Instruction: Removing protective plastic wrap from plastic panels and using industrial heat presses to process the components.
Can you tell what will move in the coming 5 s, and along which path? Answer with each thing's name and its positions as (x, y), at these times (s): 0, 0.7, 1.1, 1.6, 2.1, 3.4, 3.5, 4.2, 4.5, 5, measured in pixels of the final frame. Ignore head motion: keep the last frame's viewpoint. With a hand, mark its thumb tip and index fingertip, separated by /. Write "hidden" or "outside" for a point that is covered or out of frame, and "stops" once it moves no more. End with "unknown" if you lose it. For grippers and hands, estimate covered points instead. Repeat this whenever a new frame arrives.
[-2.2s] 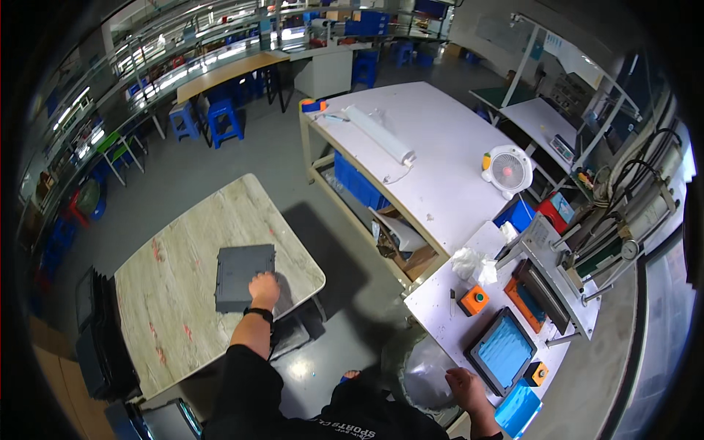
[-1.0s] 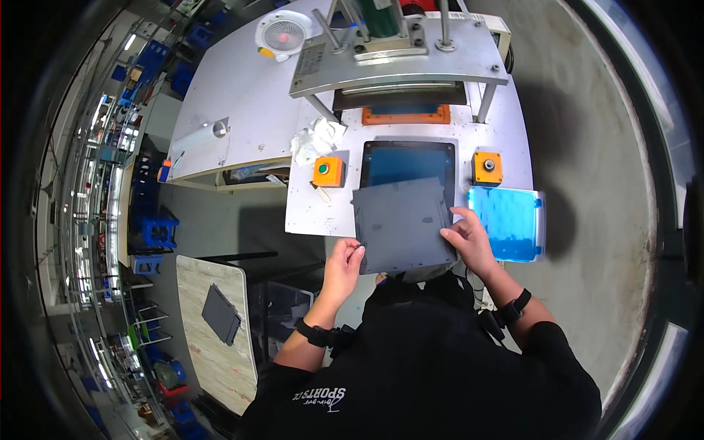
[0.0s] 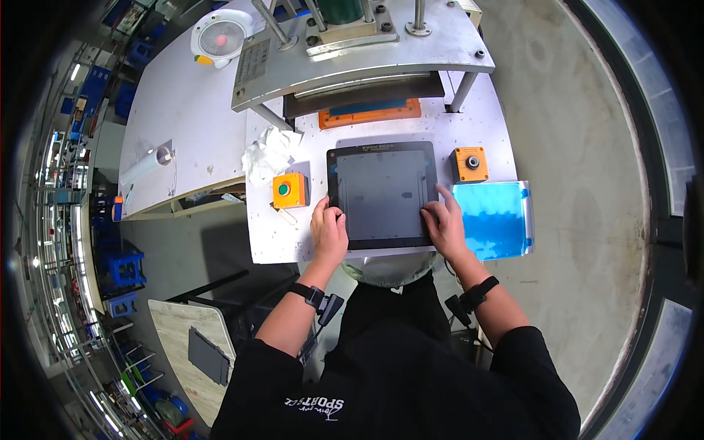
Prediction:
dark gray plastic panel: (382, 197) (378, 193) (377, 194) (387, 202) (542, 211) (369, 120) (370, 117) hidden hidden hidden
ribbed dark panel with tabs: (368, 108) (368, 108) (368, 108) (368, 108) (368, 108) (281, 288) (277, 293) (245, 295) (235, 284) (281, 323)
blue protective film: hidden hidden hidden hidden hidden (284, 286) (280, 291) (249, 294) (238, 282) (285, 304)
left hand: (342, 217)/(338, 213) (315, 250)/(308, 242) (346, 207)/(337, 212) (349, 223)/(336, 229) (365, 123)/(366, 120) (258, 303)/(258, 285) (256, 310)/(254, 293) (235, 317)/(230, 307) (224, 301)/(220, 293) (281, 331)/(282, 320)
right hand: (426, 213)/(429, 207) (355, 211)/(357, 178) (383, 205)/(390, 182) (402, 178)/(398, 149) (578, 227)/(577, 222) (374, 137)/(358, 124) (374, 133)/(358, 121) (390, 137)/(380, 120) (453, 146)/(472, 123) (401, 192)/(402, 159)

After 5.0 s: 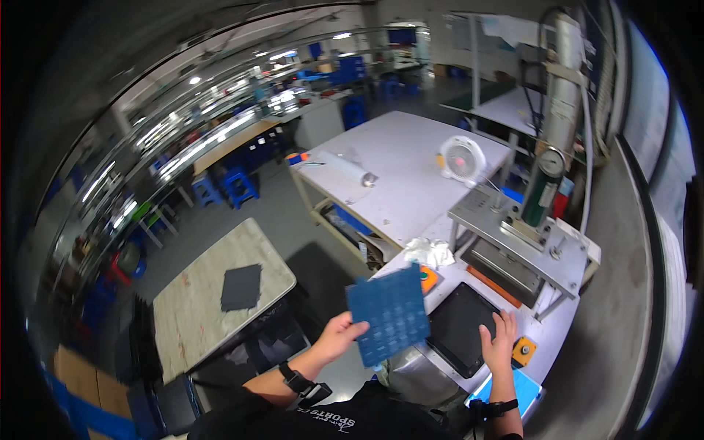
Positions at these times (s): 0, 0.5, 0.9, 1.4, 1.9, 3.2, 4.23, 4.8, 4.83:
ribbed dark panel with tabs: (388, 315) (364, 375) (264, 394) (217, 393) (214, 392) (214, 394) (203, 347) (187, 347) (187, 345)
blue protective film: (388, 315) (368, 372) (273, 391) (227, 391) (224, 390) (225, 392) (210, 345) (195, 344) (195, 343)
left hand: (366, 323)/(372, 321) (286, 351)/(295, 335) (240, 361)/(234, 359) (197, 370)/(193, 372) (199, 381)/(193, 377) (207, 388)/(198, 376) (184, 382)/(155, 362) (168, 364)/(161, 356) (165, 364)/(159, 356)
right hand: (483, 330)/(499, 314) (370, 337)/(372, 329) (267, 355)/(271, 345) (211, 362)/(211, 351) (202, 370)/(190, 362) (217, 372)/(212, 369) (218, 324)/(226, 319) (224, 357)/(230, 362) (225, 357)/(231, 363)

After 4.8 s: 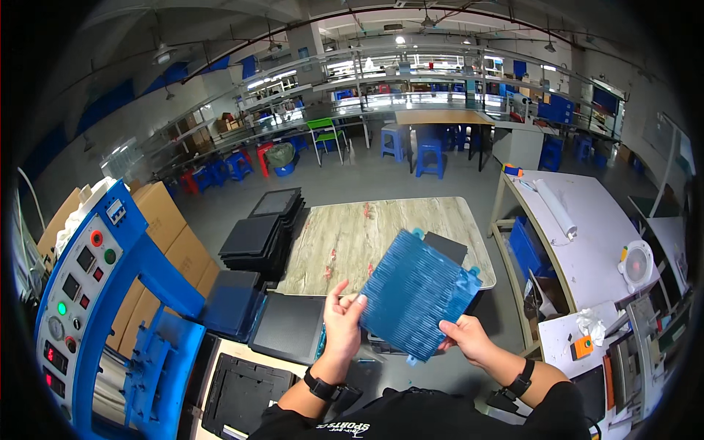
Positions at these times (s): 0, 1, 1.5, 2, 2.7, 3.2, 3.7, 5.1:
ribbed dark panel with tabs: (418, 295) (431, 363) (432, 361) (430, 362) (428, 361) (434, 364) (430, 362) (390, 334)
blue protective film: (418, 295) (431, 363) (432, 361) (430, 364) (428, 370) (435, 376) (431, 379) (410, 320)
left hand: (362, 297)/(350, 282) (394, 322)/(391, 314) (403, 323)/(395, 321) (401, 332)/(393, 329) (398, 342)/(412, 323) (393, 351)/(421, 339) (386, 360)/(416, 350) (383, 305)/(400, 305)
right hand: (440, 325)/(435, 333) (418, 330)/(422, 309) (417, 329)/(420, 307) (403, 330)/(399, 319) (418, 334)/(420, 318) (448, 335)/(455, 327) (458, 357)/(460, 352) (404, 336)/(411, 338)

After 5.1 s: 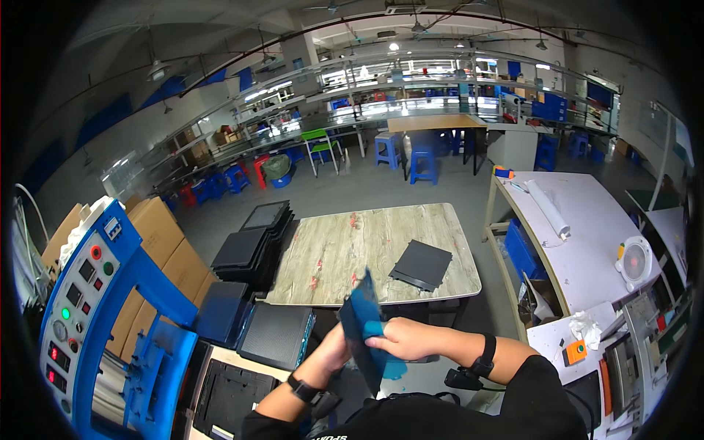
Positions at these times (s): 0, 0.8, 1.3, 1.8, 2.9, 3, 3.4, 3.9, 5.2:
ribbed dark panel with tabs: (361, 341) (377, 401) (306, 425) outside (212, 439) outside outside outside (235, 411)
blue protective film: (376, 328) (400, 367) (401, 315) (358, 381) hidden hidden hidden hidden hidden
left hand: (353, 313)/(372, 313) (357, 347)/(381, 342) (252, 398)/(270, 385) outside/(179, 425) (166, 430)/(175, 414) (161, 435)/(171, 420) outside/(170, 432) outside/(155, 425) (253, 436)/(236, 429)
right hand: (368, 343)/(378, 345) (407, 367)/(397, 373) (418, 304)/(411, 302) (371, 372)/(371, 371) (331, 435)/(332, 438) outside outside (332, 407)/(332, 406) (252, 398)/(245, 390)

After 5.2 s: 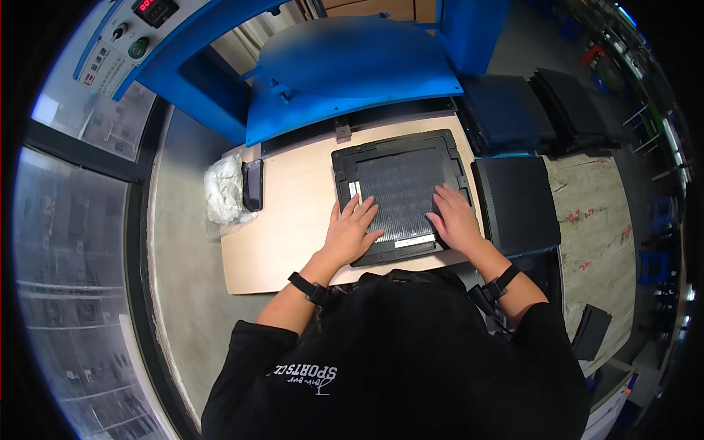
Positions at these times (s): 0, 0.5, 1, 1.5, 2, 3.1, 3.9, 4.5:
ribbed dark panel with tabs: (400, 198) (416, 208) (428, 156) (403, 192) (410, 195) (447, 195) stops
left hand: (380, 235)/(376, 208) (367, 219)/(404, 201) (384, 213)/(384, 187) (389, 226)/(384, 202) (388, 213)/(387, 196) (374, 206)/(373, 200) (434, 220)/(435, 211) (505, 188)/(505, 197)
right hand: (432, 213)/(437, 197) (433, 165)/(429, 141) (452, 177)/(458, 188) (438, 204)/(444, 188) (426, 206)/(425, 205) (480, 246)/(493, 227) (492, 239)/(495, 219) (499, 244)/(503, 223)

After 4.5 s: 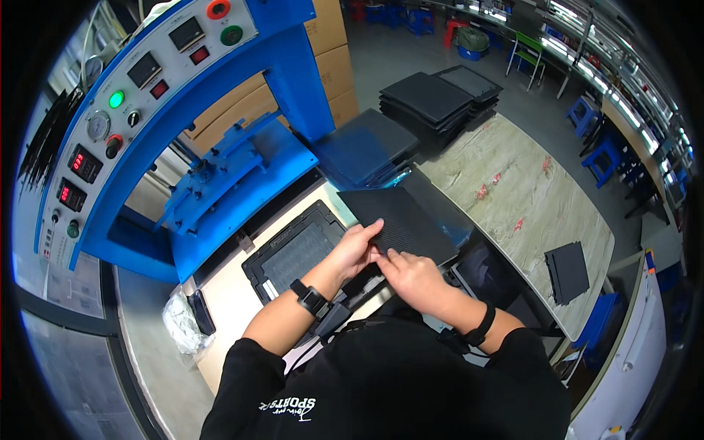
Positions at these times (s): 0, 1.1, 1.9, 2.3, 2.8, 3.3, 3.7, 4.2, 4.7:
large black ribbed panel: (398, 225) (396, 222) (351, 239) (339, 248) (285, 243) (205, 208) (177, 235) (181, 263) (289, 272)
blue protective film: hidden (361, 149) (422, 173) (403, 209) (538, 193) (445, 298) hidden hidden hidden
left hand: (379, 222)/(388, 227) (326, 213)/(349, 211) (272, 234)/(288, 217) (275, 240)/(292, 227) (223, 253)/(226, 252) (140, 241)/(140, 225) (120, 268)/(120, 250) (153, 317)/(150, 299) (309, 291)/(311, 267)
right hand: (395, 272)/(386, 254) (420, 252)/(429, 226) (445, 125)/(394, 153) (395, 203)/(416, 219) (577, 160)/(560, 145) (458, 296)/(463, 298) (376, 290)/(381, 288) (374, 315)/(377, 314) (354, 282)/(332, 257)

